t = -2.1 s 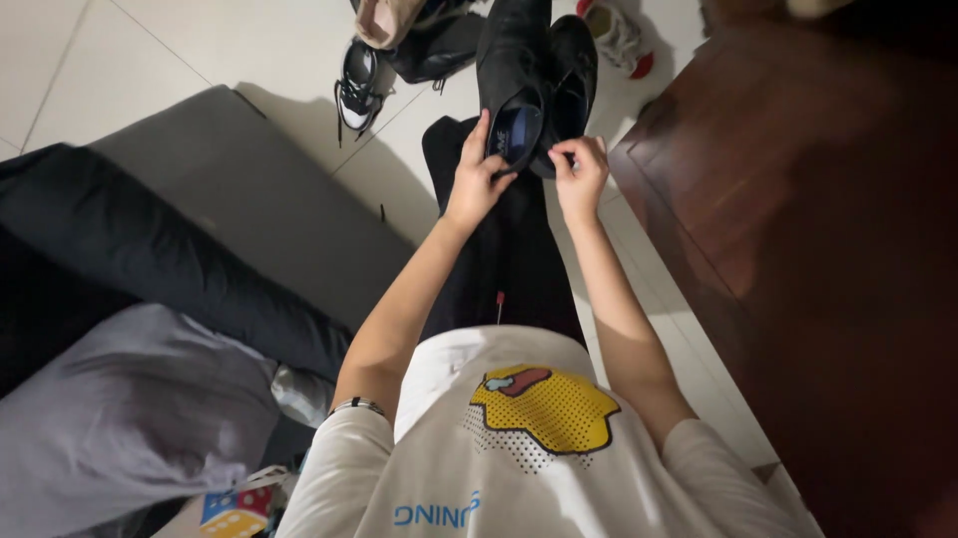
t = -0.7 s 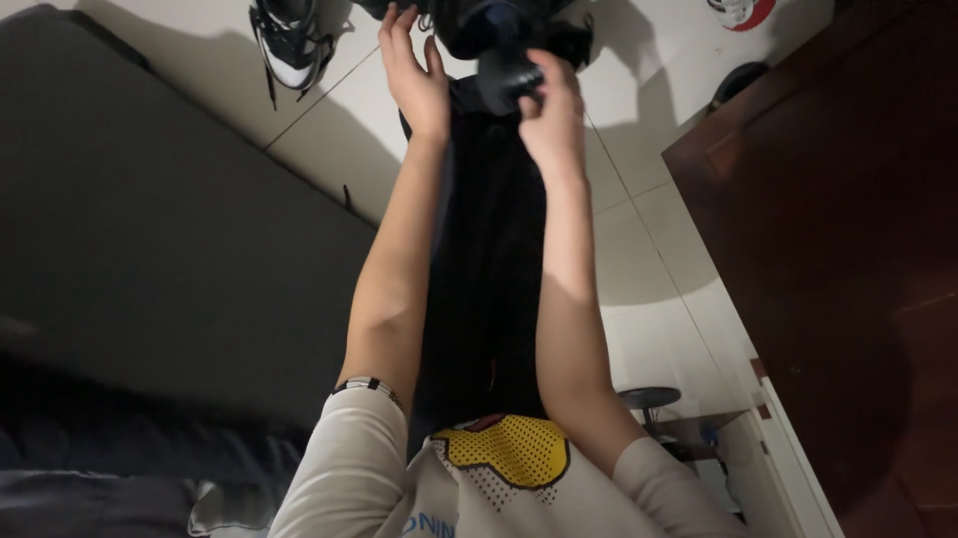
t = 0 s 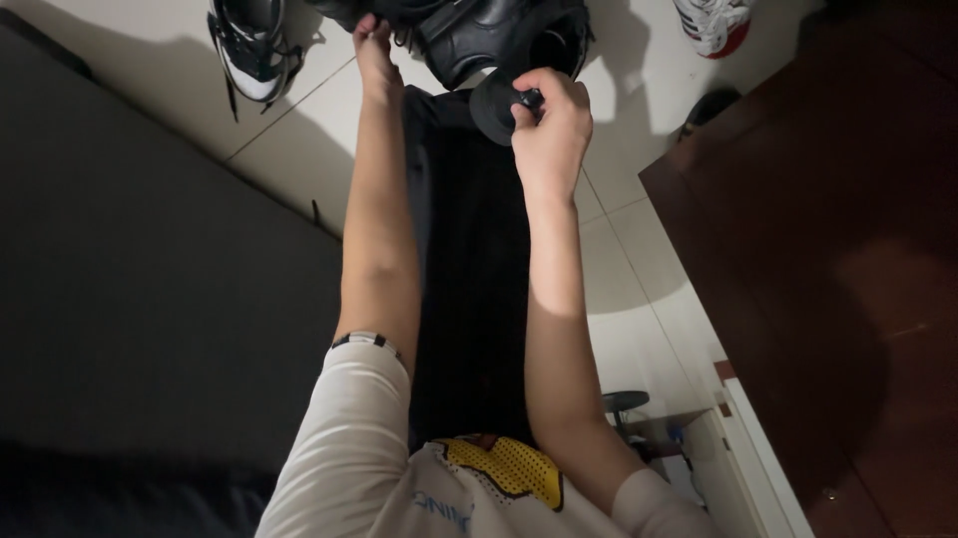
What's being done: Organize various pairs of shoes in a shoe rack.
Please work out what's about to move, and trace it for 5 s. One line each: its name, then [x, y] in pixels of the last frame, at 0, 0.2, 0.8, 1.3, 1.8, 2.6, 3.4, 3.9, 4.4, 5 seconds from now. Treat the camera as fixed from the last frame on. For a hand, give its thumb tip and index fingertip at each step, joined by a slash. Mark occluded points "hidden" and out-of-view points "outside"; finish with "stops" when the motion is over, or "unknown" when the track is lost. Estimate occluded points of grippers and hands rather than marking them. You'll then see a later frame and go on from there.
black leather lace-up shoe: [531, 63] [528, 61] [508, 40] [528, 29] [557, 26] [496, 21] [439, 15] [422, 14] [426, 10] [437, 14]
black leather lace-up shoe: hidden hidden hidden hidden hidden hidden hidden hidden [300, 31] [323, 37]
black leather shoe: [356, 10] [372, 17] [379, 14] [429, 25] [389, 16] [391, 37] stops
beige boot: outside outside outside outside outside hidden [246, 33] [220, 28] stops
left hand: [383, 21]/[372, 10] [384, 26]/[371, 23] [419, 35]/[397, 18] [400, 8]/[406, 4] [371, 20]/[381, 29] [371, 5]/[366, 0] [409, 17]/[406, 0] [332, 58]/[317, 7] [337, 64]/[290, 41] [398, 136]/[357, 130]
right hand: [514, 105]/[520, 84] [514, 104]/[522, 81] [509, 98]/[510, 86] [527, 87]/[534, 69] [554, 85]/[561, 66] [499, 82]/[502, 67] [444, 78]/[445, 72] [417, 88]/[418, 95] [427, 86]/[426, 91] [433, 95]/[452, 103]

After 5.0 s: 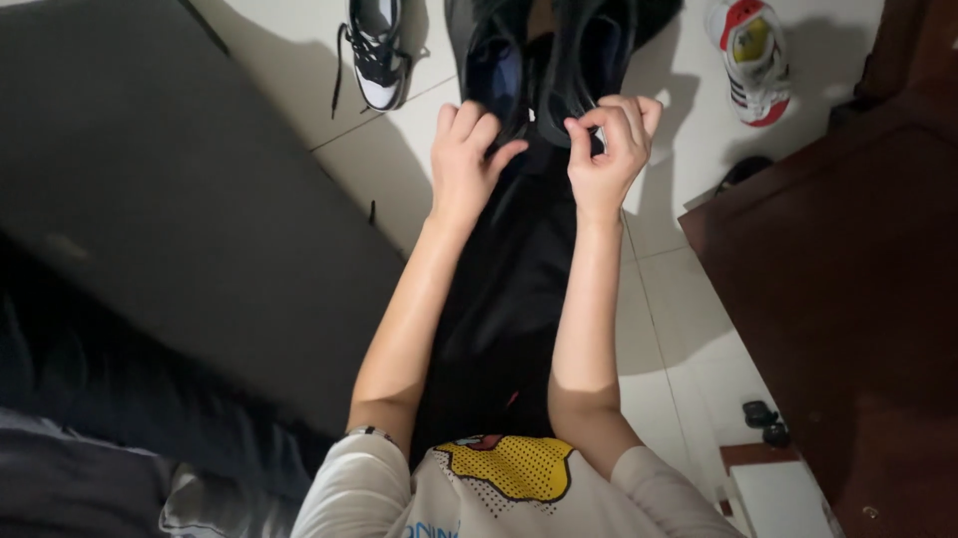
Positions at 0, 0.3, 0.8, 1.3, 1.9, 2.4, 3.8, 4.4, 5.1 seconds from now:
black leather lace-up shoe: [593, 52] [611, 52] [604, 49] [622, 83] [792, 271] outside outside outside outside
black leather lace-up shoe: [491, 52] [531, 48] [529, 40] [544, 64] [655, 228] outside outside outside outside
left hand: [524, 148]/[494, 135] [537, 126]/[520, 112] [536, 111]/[536, 90] [559, 146]/[553, 140] [619, 351]/[602, 349] outside outside outside outside
right hand: [565, 119]/[584, 128] [572, 123]/[581, 124] [565, 138]/[565, 97] [587, 170]/[600, 146] [622, 381]/[665, 364] outside outside outside outside

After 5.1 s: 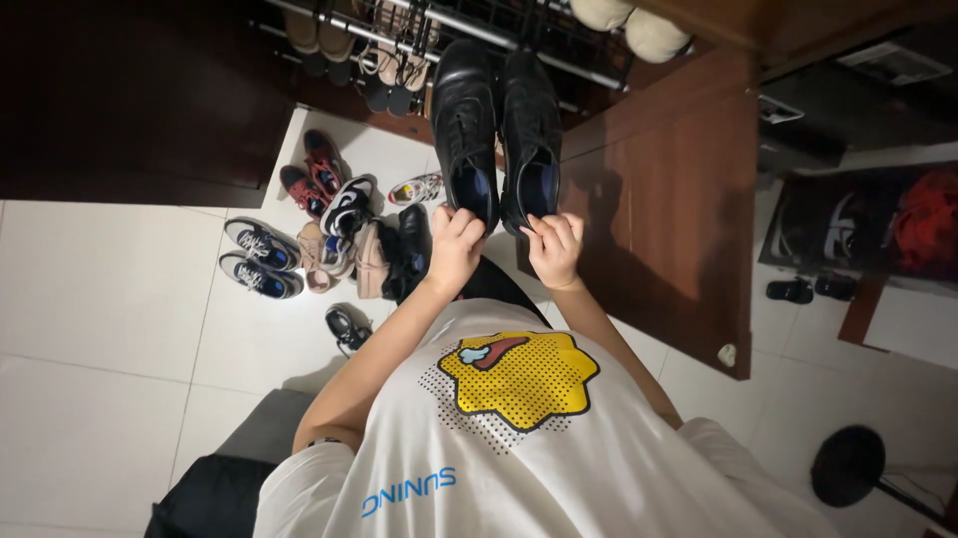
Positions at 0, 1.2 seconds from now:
black leather lace-up shoe: [530, 139] [519, 165]
right hand: [525, 222]/[530, 216] [508, 239]/[514, 233]

